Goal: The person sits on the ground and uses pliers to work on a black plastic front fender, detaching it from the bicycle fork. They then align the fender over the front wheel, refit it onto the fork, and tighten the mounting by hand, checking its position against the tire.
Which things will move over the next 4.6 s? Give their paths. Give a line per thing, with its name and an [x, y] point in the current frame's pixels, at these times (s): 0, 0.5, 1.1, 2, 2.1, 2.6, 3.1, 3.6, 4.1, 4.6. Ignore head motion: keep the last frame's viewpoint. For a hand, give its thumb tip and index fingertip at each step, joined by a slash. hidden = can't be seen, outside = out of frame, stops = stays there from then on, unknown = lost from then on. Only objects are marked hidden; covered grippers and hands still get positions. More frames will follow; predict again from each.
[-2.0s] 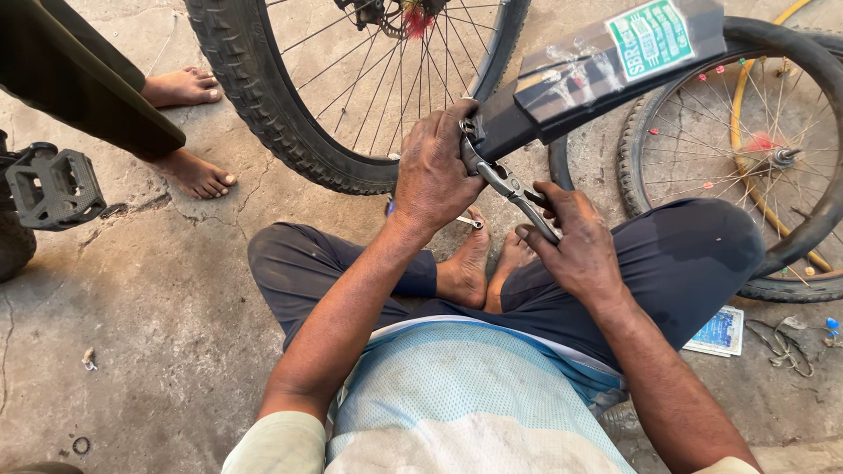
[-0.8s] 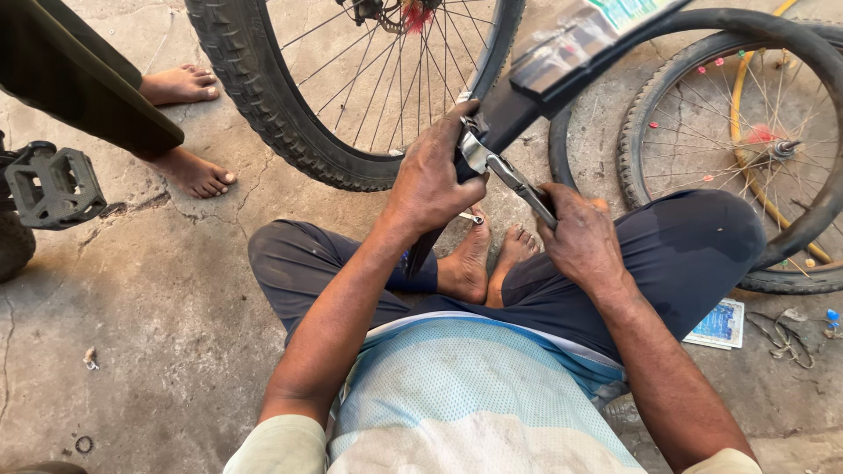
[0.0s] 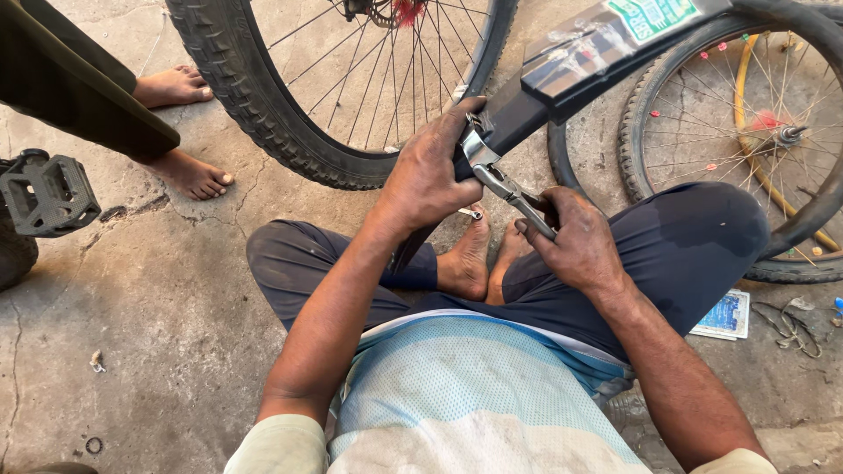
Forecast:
black plastic fender: [533, 99] [506, 92] [447, 114] [261, 179] [250, 181] [339, 208] [361, 193] stops
metal pliers: [508, 191] [500, 197] [431, 245] stops
silver ring spanner: [466, 212] [466, 212] [448, 205] [423, 203] [432, 186] [493, 149] [509, 128] outside [458, 12] [516, 54]
black and blue mountain bicycle: [323, 76] [323, 76] [323, 76] [323, 76] [323, 76] [323, 76] [323, 76] outside outside outside
left hand: [474, 186]/[478, 97] [448, 174]/[435, 94] [395, 190]/[375, 118] [296, 191]/[280, 167] [273, 168]/[262, 161] [341, 173]/[335, 194] [280, 117]/[239, 94] [290, 76]/[273, 68] [289, 91]/[269, 78] [290, 87]/[272, 78]
right hand: [518, 225]/[541, 197] [514, 235]/[524, 191] [473, 253]/[476, 239] [434, 200]/[434, 198] [438, 189]/[441, 187] [480, 141]/[474, 144] [504, 101]/[496, 106] outside [464, 29]/[455, 21] [514, 70]/[512, 57]

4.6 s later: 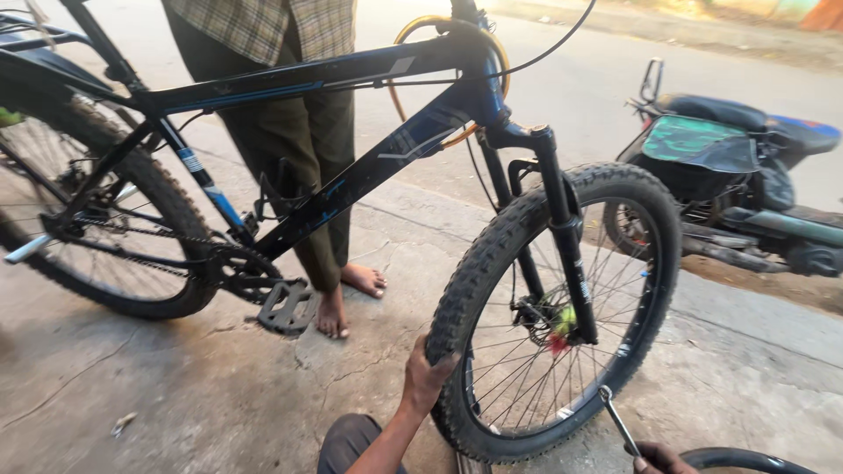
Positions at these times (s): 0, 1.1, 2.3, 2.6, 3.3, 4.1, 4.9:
silver ring spanner: [623, 429] [605, 459] [601, 411] [591, 363] [523, 213] [524, 180] [524, 173]
black and blue mountain bicycle: [349, 191] [344, 213] [445, 311] [344, 201] [350, 184] [351, 184] [349, 176]
left hand: [457, 355]/[444, 339] [490, 419]/[461, 400] [481, 404]/[464, 374] [467, 299]/[439, 259] [492, 152]/[509, 140] [479, 175]/[506, 144] [483, 174]/[509, 145]
right hand: [619, 442]/[619, 430] outside/[616, 470] [613, 445]/[605, 426] [606, 393]/[601, 373] [538, 226]/[539, 216] [552, 180]/[554, 182] [556, 175]/[559, 177]

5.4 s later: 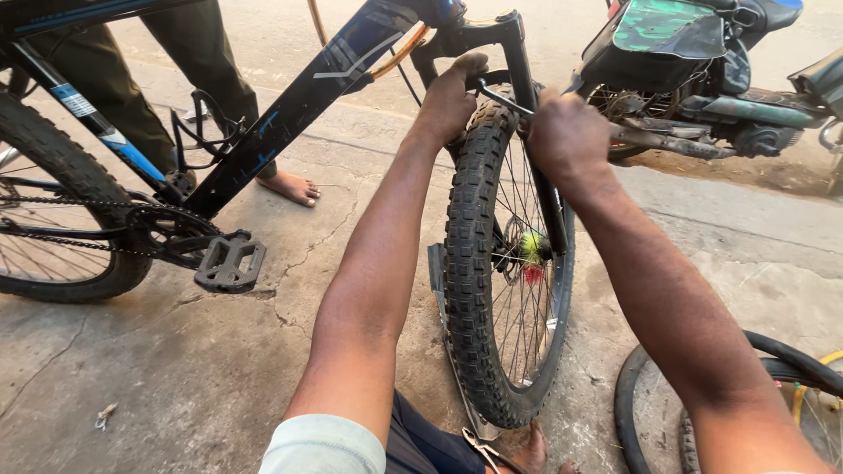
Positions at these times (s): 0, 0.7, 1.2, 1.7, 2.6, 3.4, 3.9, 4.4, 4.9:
silver ring spanner: [512, 105] [588, 131] [674, 271] [524, 148] [515, 97] [519, 101] [520, 112] [503, 80] [505, 66]
left hand: [469, 94]/[487, 50] [463, 97]/[485, 52] [464, 99]/[484, 55] [459, 100]/[484, 57] [465, 97]/[484, 57] [487, 100]/[480, 65] [484, 96]/[480, 63] [484, 87]/[479, 62] [480, 83]/[480, 59]
right hand: [548, 112]/[552, 119] [611, 146]/[607, 154] [664, 270]/[633, 263] [538, 166]/[544, 160] [552, 96]/[558, 105] [544, 100]/[556, 110] [540, 119]/[555, 123] [546, 71]/[547, 70] [518, 53]/[518, 42]

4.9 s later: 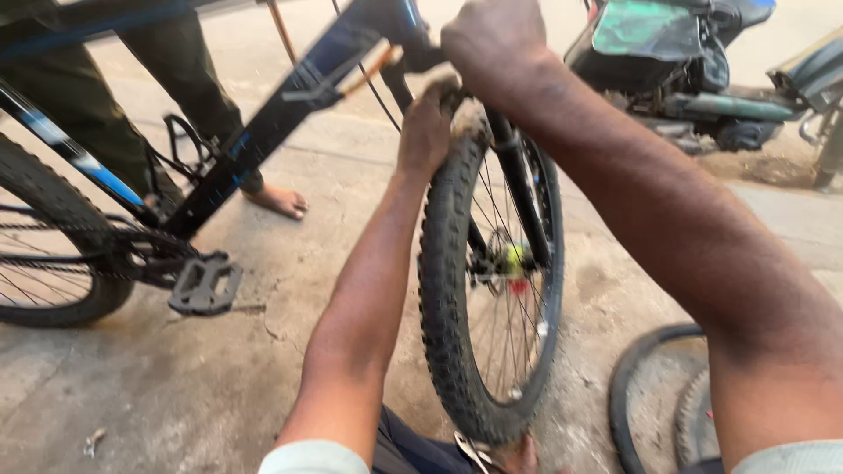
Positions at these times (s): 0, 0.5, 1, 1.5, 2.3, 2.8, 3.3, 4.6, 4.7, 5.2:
silver ring spanner: [476, 80] [477, 61] [353, 87] [421, 118] [434, 140] [423, 144] [540, 84] hidden hidden hidden
black and blue mountain bicycle: [270, 125] [262, 134] [260, 139] [262, 140] [264, 143] [267, 146] [257, 144] [273, 143] [276, 140] [275, 135]
left hand: [453, 96]/[453, 72] [455, 94]/[455, 72] [448, 108]/[458, 96] [384, 178]/[385, 160] [395, 192]/[403, 175] [428, 176]/[437, 161] [434, 131]/[416, 115] [456, 109]/[449, 111] [456, 117]/[445, 114] [453, 121]/[439, 112]
right hand: [488, 67]/[488, 55] [483, 11]/[482, 7] [361, 49]/[347, 34] [356, 171]/[358, 127] [368, 183]/[374, 180] [351, 180]/[362, 178] [504, 94]/[521, 101] [493, 72]/[474, 101] [493, 72]/[471, 100] [489, 71]/[464, 101]

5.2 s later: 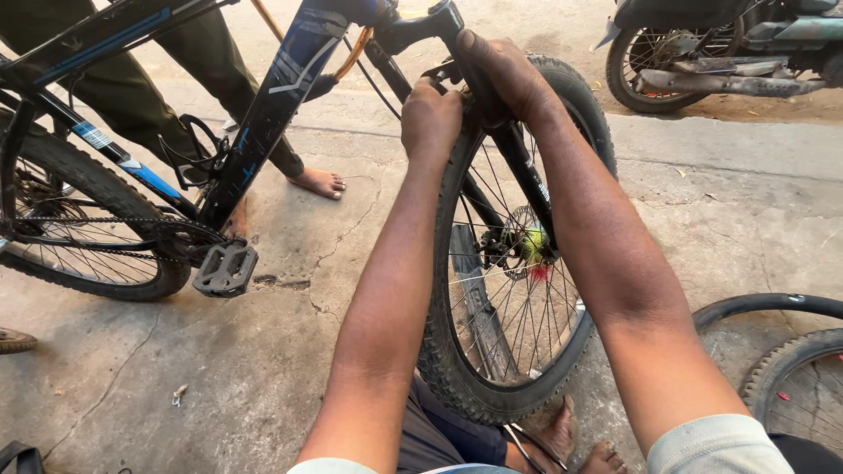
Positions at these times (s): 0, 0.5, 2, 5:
left hand: [448, 94]/[434, 86] [446, 91]/[437, 83] [442, 88]/[434, 81] [417, 73]/[414, 68]
right hand: [468, 37]/[458, 71] [468, 38]/[463, 69] [470, 37]/[465, 68] [470, 35]/[467, 50]

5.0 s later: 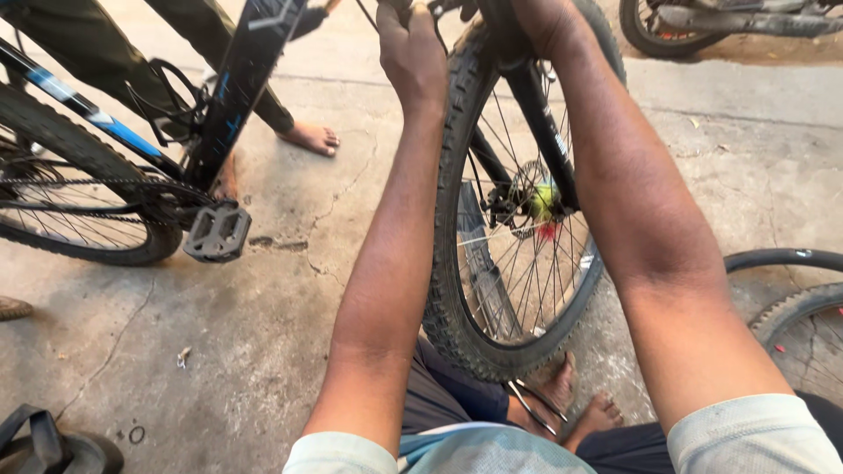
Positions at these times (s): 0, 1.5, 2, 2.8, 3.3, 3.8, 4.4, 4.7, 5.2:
left hand: [420, 8]/[416, 2] outside/[440, 29] outside/[436, 22] outside/[439, 43] outside/[440, 40] outside/[434, 24] [423, 2]/[447, 41] outside/[445, 28] [434, 26]/[444, 21]

